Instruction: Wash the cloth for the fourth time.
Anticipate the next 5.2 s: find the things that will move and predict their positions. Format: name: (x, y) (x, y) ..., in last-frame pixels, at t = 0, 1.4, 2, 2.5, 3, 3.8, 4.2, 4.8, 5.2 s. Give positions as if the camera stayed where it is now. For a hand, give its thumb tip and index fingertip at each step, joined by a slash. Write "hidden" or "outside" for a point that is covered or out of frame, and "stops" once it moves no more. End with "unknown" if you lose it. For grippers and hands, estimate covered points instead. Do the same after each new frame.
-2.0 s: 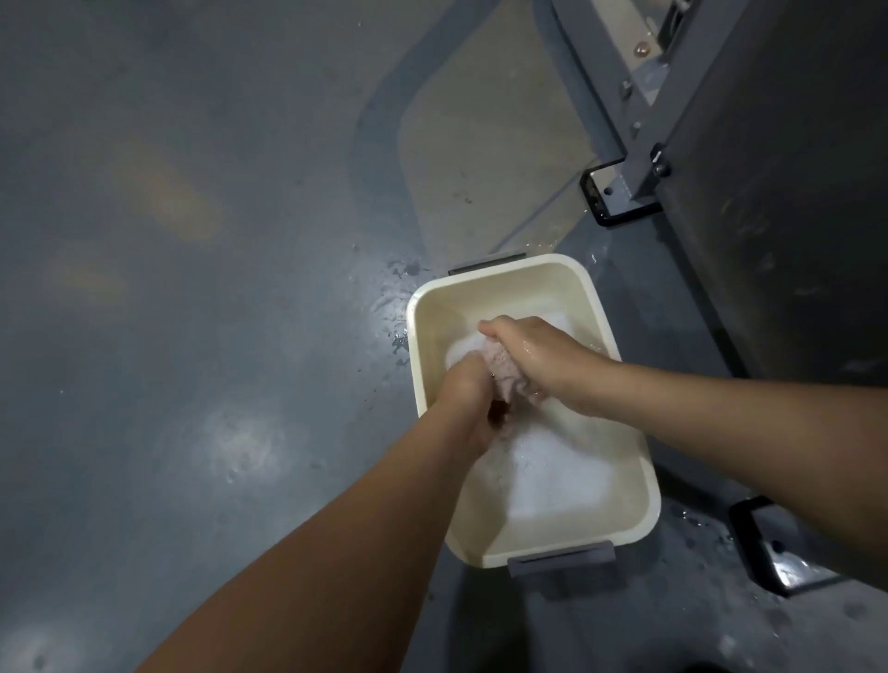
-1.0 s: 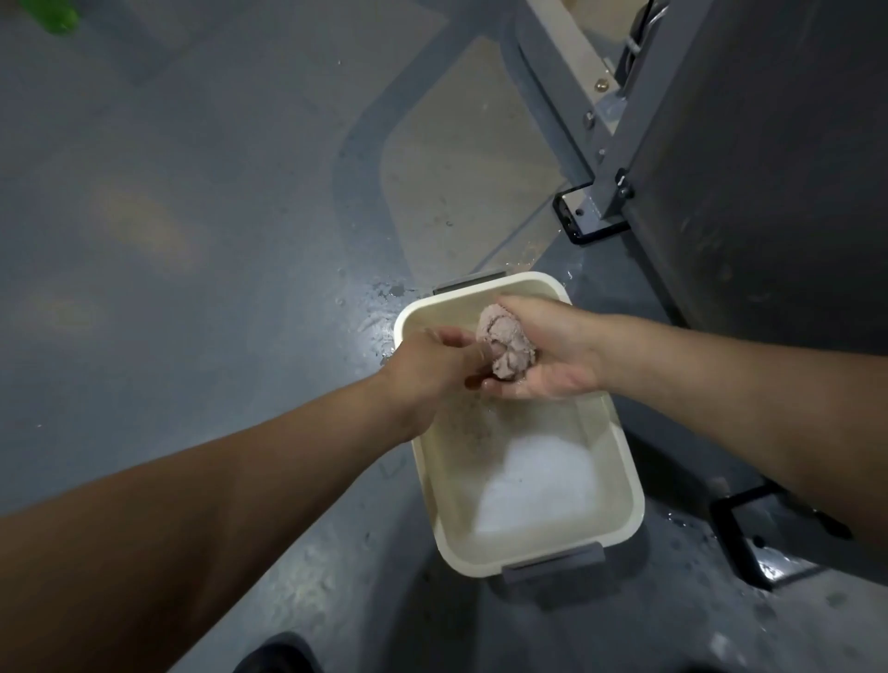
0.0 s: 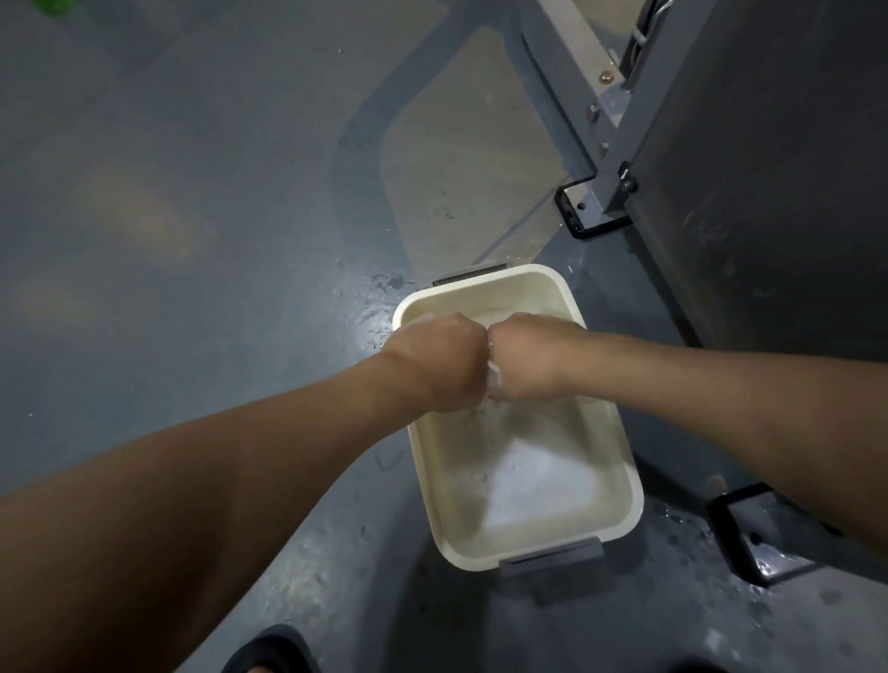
small pale pink cloth: (493, 369) hidden (484, 357) hidden hidden (485, 362) (481, 357) (476, 350) (479, 338)
left hand: (475, 364)/(462, 367) (465, 354)/(464, 354) (479, 375)/(459, 388) (483, 367)/(506, 311) (458, 327)/(456, 332) (479, 376)/(459, 369) (444, 365)/(454, 349) (474, 390)/(464, 393) (489, 422)/(469, 379)
right hand: (478, 377)/(503, 377) (474, 352)/(475, 354) (496, 354)/(496, 353) (477, 406)/(491, 388) (482, 359)/(495, 370) (497, 375)/(506, 387) (483, 415)/(511, 376) (482, 366)/(476, 352) (487, 358)/(487, 345)

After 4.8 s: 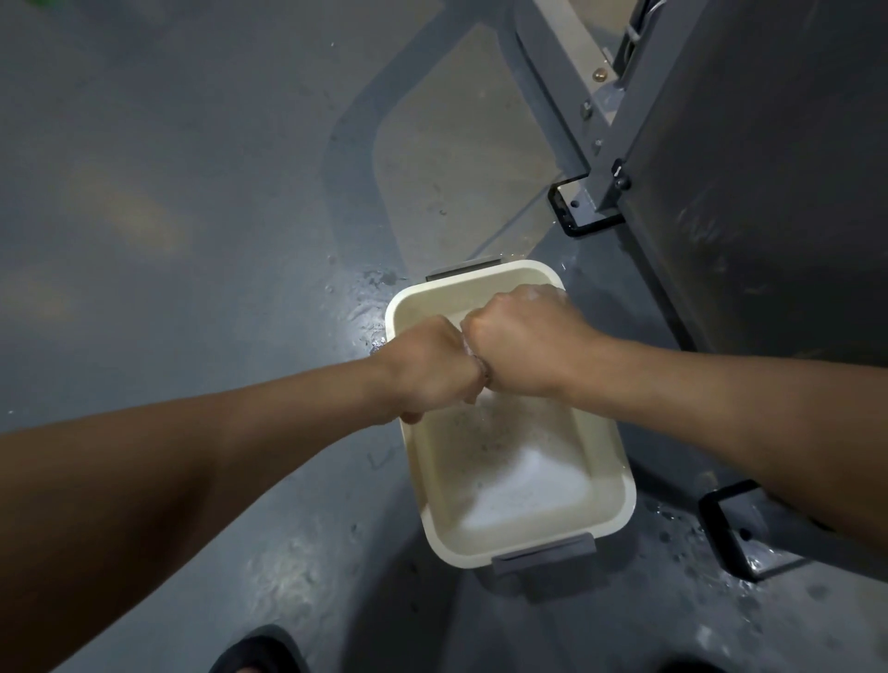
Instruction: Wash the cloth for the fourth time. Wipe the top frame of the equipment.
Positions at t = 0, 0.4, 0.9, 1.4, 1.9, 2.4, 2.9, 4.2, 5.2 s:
small pale pink cloth: (469, 347) (472, 334) (477, 318) (508, 376) (520, 387) hidden hidden hidden hidden
left hand: (467, 387)/(457, 390) (482, 419)/(462, 375) (467, 365)/(459, 363) (494, 388)/(478, 380) (493, 391)/(487, 393) unknown
right hand: (475, 363)/(469, 348) (480, 355)/(480, 342) (476, 325)/(480, 317) (495, 403)/(504, 387) (517, 414)/(501, 387) unknown

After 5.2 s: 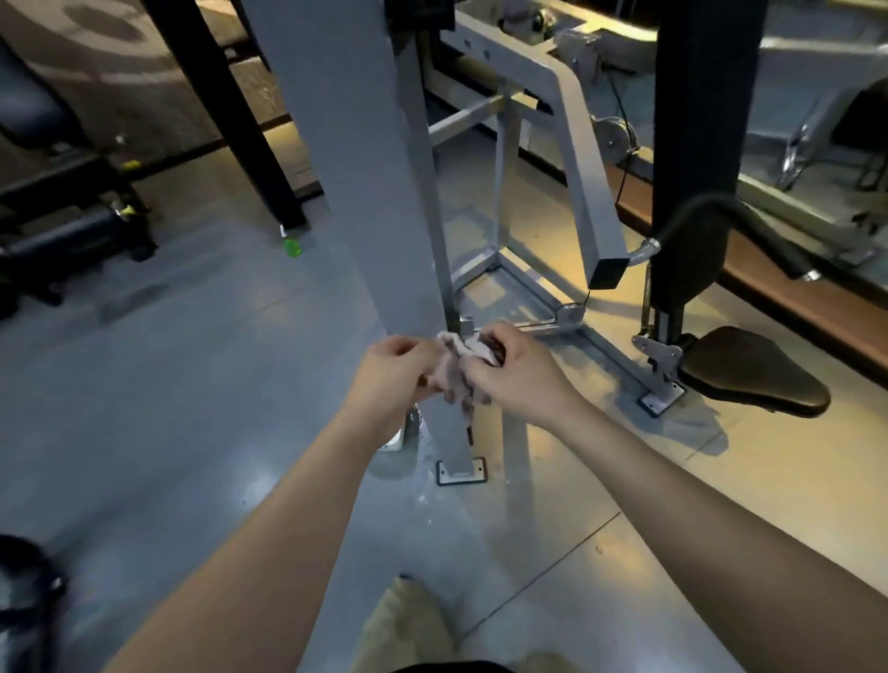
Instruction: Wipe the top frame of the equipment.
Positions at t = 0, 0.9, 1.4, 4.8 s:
small pale pink cloth: (463, 368) outside outside hidden
left hand: (442, 348)/(443, 363) outside outside unknown
right hand: (458, 354)/(471, 351) outside outside unknown

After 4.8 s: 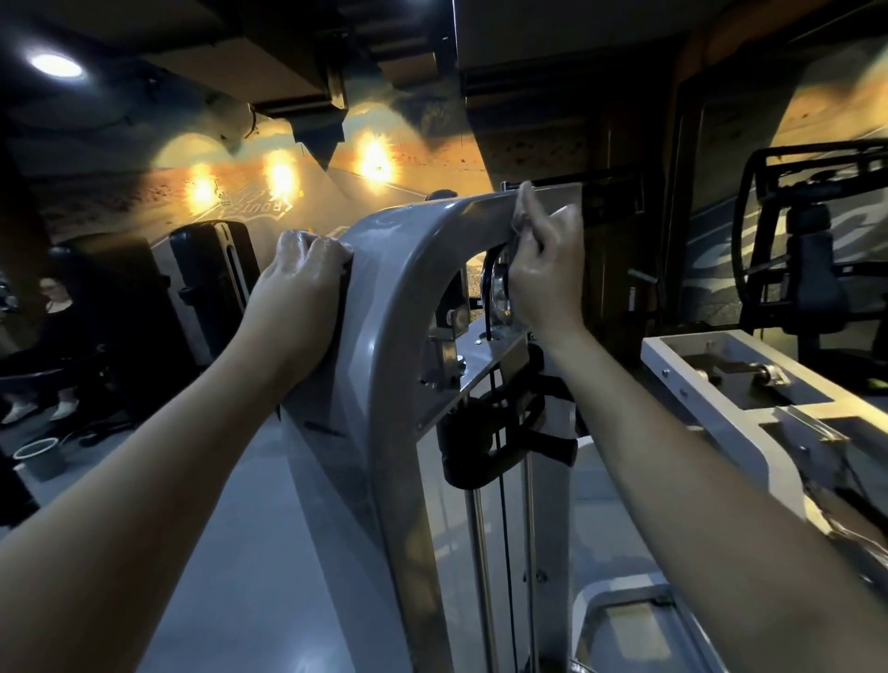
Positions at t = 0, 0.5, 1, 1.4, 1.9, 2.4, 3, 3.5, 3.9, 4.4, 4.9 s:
small pale pink cloth: hidden hidden (403, 276) (355, 289) (330, 271) (326, 391) (296, 373) (318, 496) (298, 425) (311, 322) (357, 269)

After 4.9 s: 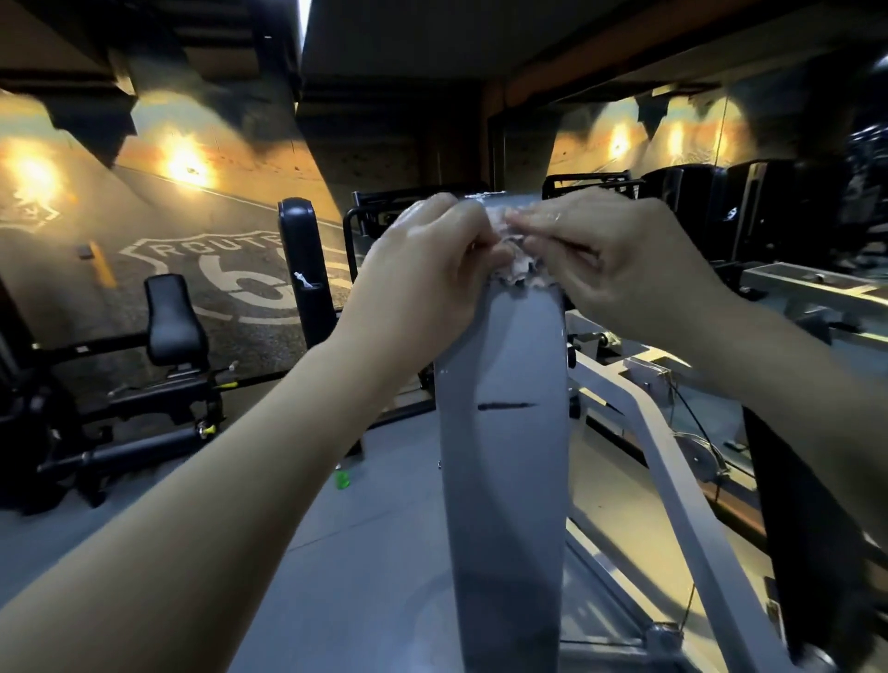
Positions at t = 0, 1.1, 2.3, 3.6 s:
small pale pink cloth: (513, 253) (492, 219) (519, 175) (541, 191)
left hand: (499, 246)/(476, 248) (416, 223)/(424, 217) (416, 230)/(423, 228) (405, 200)/(413, 200)
right hand: (535, 245)/(519, 218) (498, 210)/(501, 230) (497, 160)/(488, 148) (552, 193)/(521, 195)

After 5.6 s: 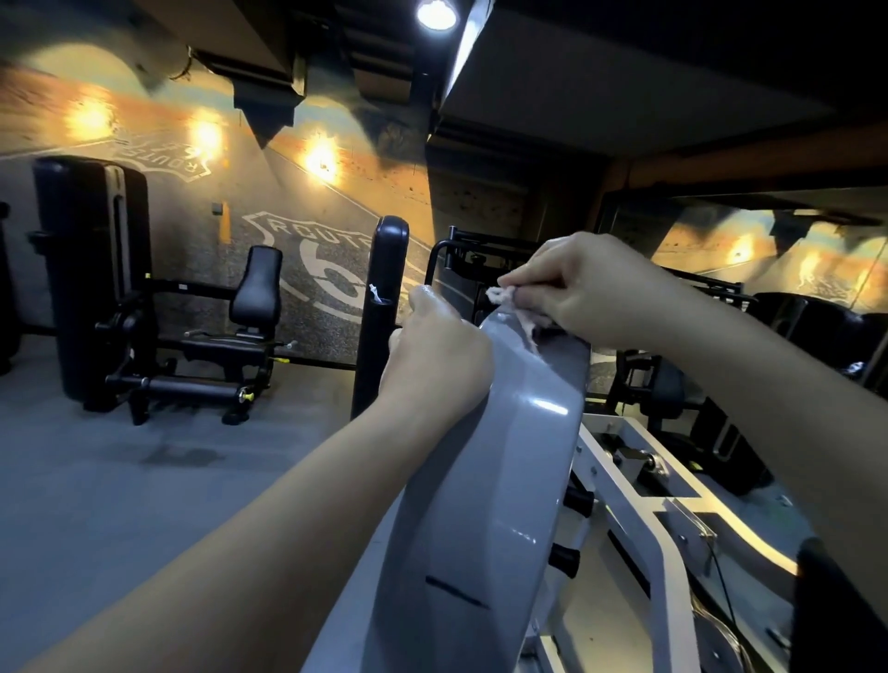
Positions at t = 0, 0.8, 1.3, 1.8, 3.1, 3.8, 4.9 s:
small pale pink cloth: (519, 311) (521, 353) (504, 322) (542, 307) (524, 397) (507, 306) hidden
left hand: (445, 325)/(446, 311) (426, 349)/(435, 350) (430, 369)/(471, 382) (436, 363)/(442, 406) (425, 367)/(440, 400) (424, 370)/(460, 381) (350, 374)/(375, 376)
right hand: (509, 290)/(489, 286) (509, 344)/(492, 356) (491, 312)/(475, 310) (518, 278)/(495, 259) (545, 410)/(516, 376) (503, 297)/(491, 295) (408, 565)/(400, 567)

